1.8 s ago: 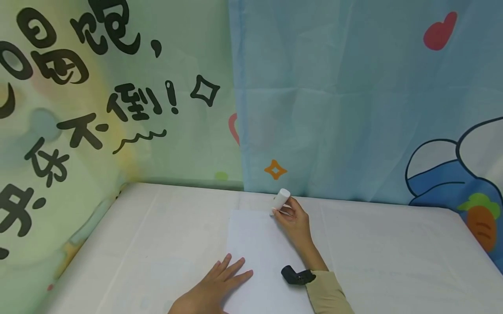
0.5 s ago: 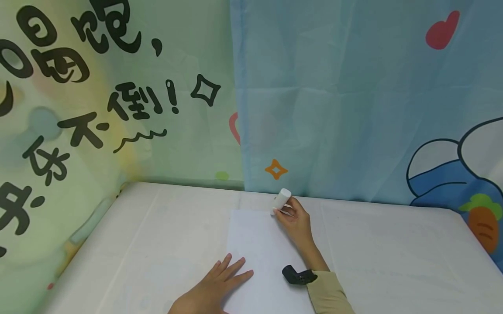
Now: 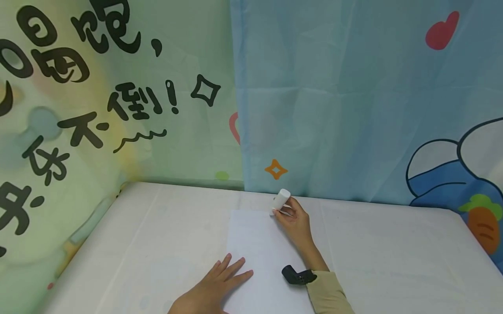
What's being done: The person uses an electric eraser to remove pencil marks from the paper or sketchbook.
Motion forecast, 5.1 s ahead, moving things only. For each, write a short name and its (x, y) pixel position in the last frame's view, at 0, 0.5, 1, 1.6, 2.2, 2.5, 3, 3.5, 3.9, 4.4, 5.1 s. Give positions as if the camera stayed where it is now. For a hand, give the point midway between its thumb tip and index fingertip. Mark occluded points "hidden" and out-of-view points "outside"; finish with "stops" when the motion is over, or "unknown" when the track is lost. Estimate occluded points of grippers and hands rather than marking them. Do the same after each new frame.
white electric eraser: (281, 201) (280, 201) (280, 201) (279, 201) (279, 202) (279, 202) (276, 210) stops

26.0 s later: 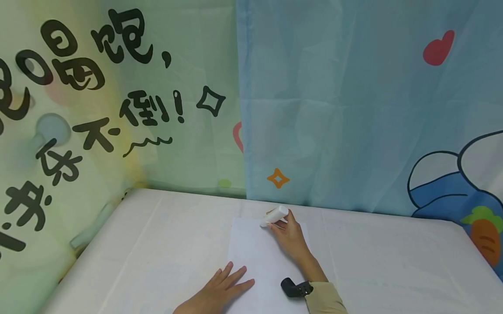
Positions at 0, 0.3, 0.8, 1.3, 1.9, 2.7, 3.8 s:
white electric eraser: (276, 215) (279, 213) (277, 208) (274, 205) (265, 210) stops
right hand: (285, 214) (289, 211) (287, 207) (281, 206) (276, 210) stops

